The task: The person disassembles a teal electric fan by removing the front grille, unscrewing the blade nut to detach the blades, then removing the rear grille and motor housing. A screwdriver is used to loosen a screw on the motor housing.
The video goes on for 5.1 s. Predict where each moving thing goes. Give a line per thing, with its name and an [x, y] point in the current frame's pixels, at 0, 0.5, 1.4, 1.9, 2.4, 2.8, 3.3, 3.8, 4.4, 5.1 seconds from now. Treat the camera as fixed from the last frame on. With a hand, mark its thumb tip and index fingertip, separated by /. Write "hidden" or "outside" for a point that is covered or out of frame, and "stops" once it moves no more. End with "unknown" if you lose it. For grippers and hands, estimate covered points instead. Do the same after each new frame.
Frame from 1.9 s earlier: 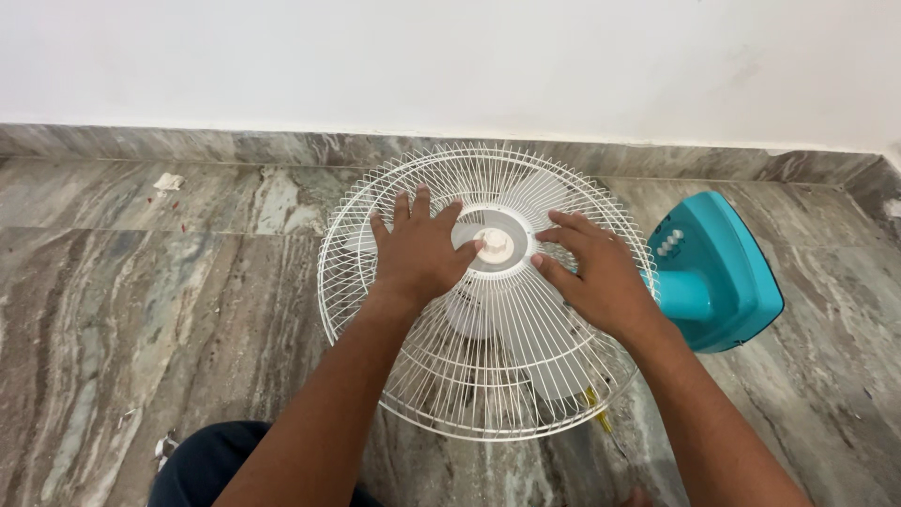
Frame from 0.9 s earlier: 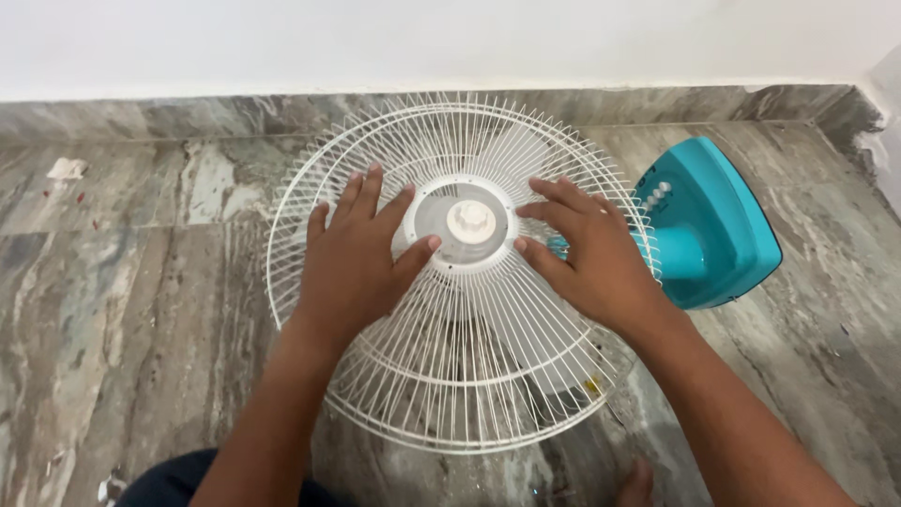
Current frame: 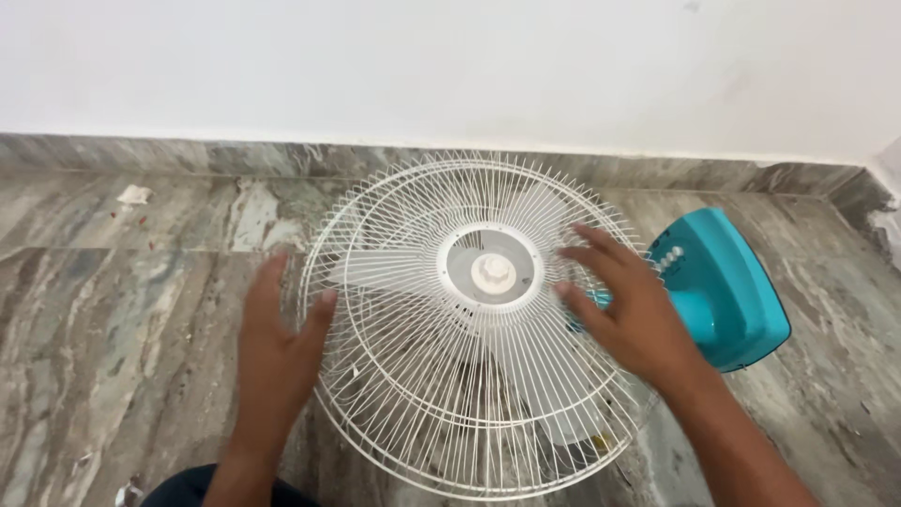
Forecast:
white wire front fan grille: [486, 296] [485, 285] [621, 243] outside outside [881, 443] [841, 456] [815, 430] stops
translucent three-blade fan propeller: [493, 284] [493, 284] [493, 284] [493, 284] [493, 284] [493, 284] [493, 284] [493, 284] [493, 284] [518, 264]
left hand: [333, 290]/[281, 249] [351, 354]/[296, 310] [503, 297]/[417, 220] [845, 277]/[762, 187] outside outside/[860, 327] [869, 443]/[827, 361] [888, 372]/[839, 286] [538, 286]/[527, 241] [496, 284]/[504, 246]
right hand: [562, 288]/[561, 257] [641, 302]/[666, 272] [849, 288]/[869, 255] outside outside outside outside outside [567, 335]/[592, 276] [522, 278]/[532, 240]

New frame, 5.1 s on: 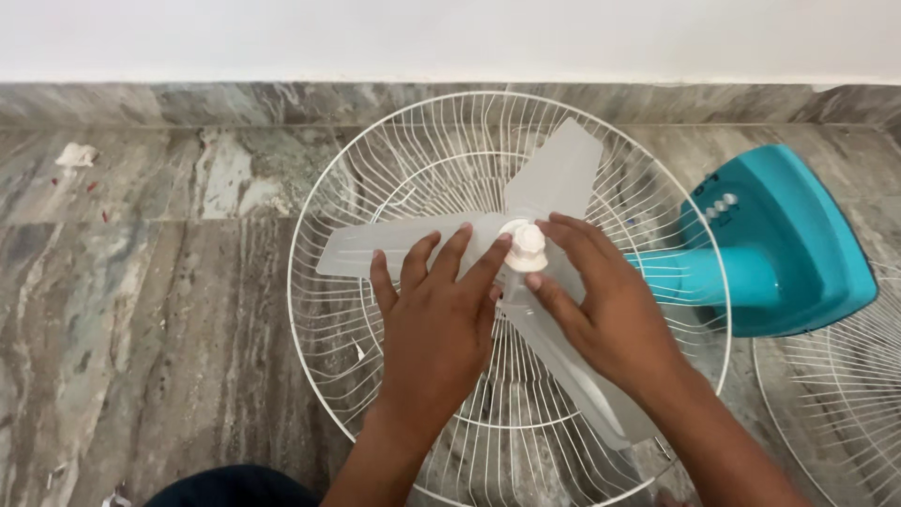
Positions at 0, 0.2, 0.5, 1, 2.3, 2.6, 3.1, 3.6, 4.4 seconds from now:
right hand: [529, 280]/[541, 227] [530, 272]/[545, 233] [525, 270]/[546, 237] [526, 266]/[541, 235] [512, 277]/[531, 248] [513, 275]/[533, 248] [513, 275]/[530, 250] [514, 282]/[533, 249] [549, 417]/[571, 186]

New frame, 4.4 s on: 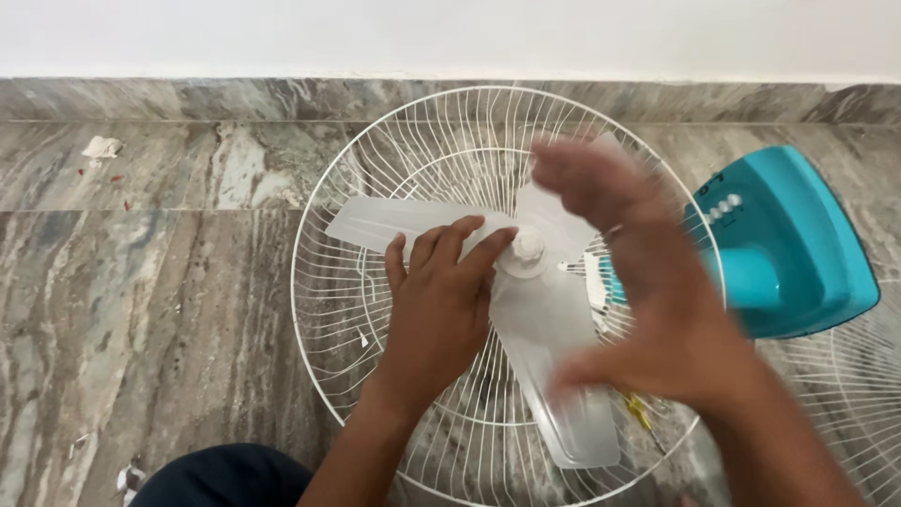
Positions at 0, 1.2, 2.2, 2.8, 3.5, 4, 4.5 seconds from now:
left hand: [483, 279]/[506, 234] [486, 275]/[506, 235] [476, 272]/[494, 231] [475, 281]/[495, 231] [482, 274]/[500, 233] [478, 272]/[490, 221] [478, 270]/[501, 233]
right hand: [539, 376]/[557, 159] [760, 382]/[877, 154] [644, 289]/[737, 84] [504, 259]/[520, 224] [504, 259]/[526, 226] [508, 259]/[516, 224] [497, 263]/[531, 229]

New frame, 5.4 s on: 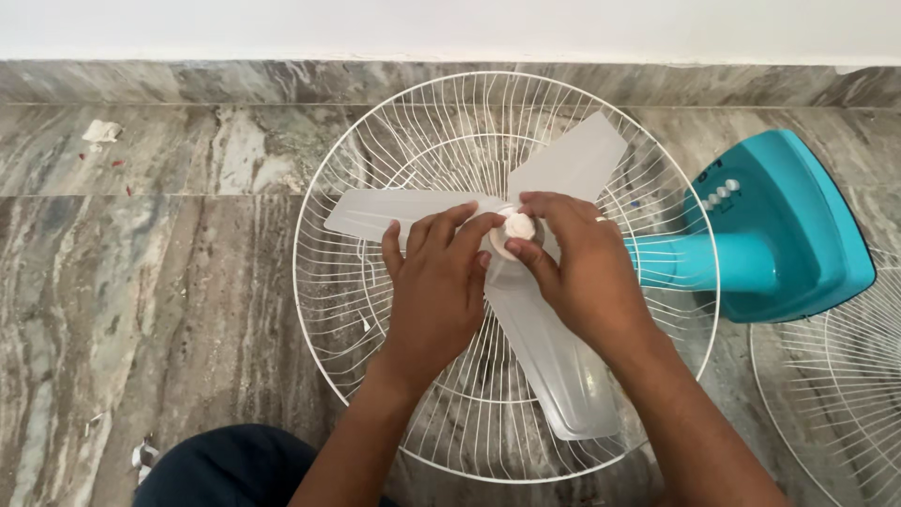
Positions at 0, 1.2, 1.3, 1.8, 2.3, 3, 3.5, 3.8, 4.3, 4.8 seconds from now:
left hand: [482, 256]/[498, 217] [479, 256]/[501, 218] [479, 259]/[501, 220] [481, 266]/[502, 216] [488, 261]/[485, 213] [515, 277]/[484, 218] [516, 277]/[487, 219] [516, 279]/[498, 242] [492, 261]/[484, 237] [498, 255]/[495, 215]
right hand: [508, 243]/[526, 209] [503, 249]/[522, 218] [505, 249]/[521, 218] [508, 246]/[518, 212] [515, 247]/[504, 201] [510, 245]/[508, 210] [504, 245]/[506, 212] [518, 248]/[502, 207] [515, 256]/[501, 220] [513, 240]/[501, 201]

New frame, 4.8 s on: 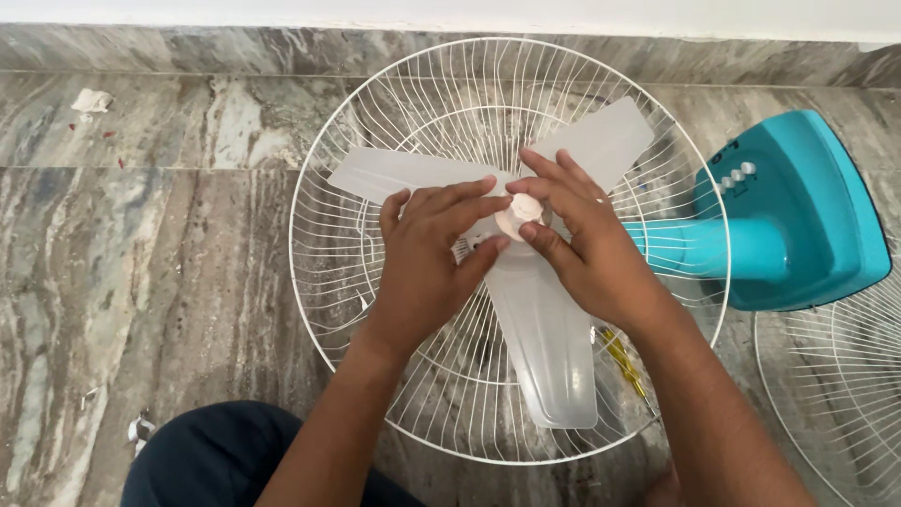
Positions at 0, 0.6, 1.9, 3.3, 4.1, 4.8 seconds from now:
left hand: [507, 245]/[505, 203] [519, 275]/[506, 200] stops

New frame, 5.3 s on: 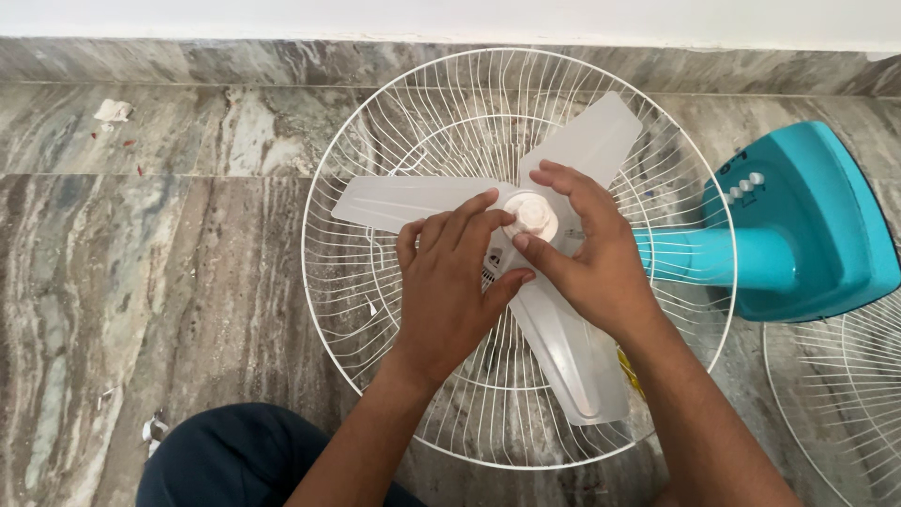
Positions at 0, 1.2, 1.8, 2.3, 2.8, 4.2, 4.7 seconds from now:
right hand: [522, 240]/[533, 178] [533, 240]/[529, 195] [544, 238]/[530, 197] [549, 234]/[530, 195] [553, 242]/[529, 196] [547, 232]/[526, 195] [548, 232]/[528, 196]

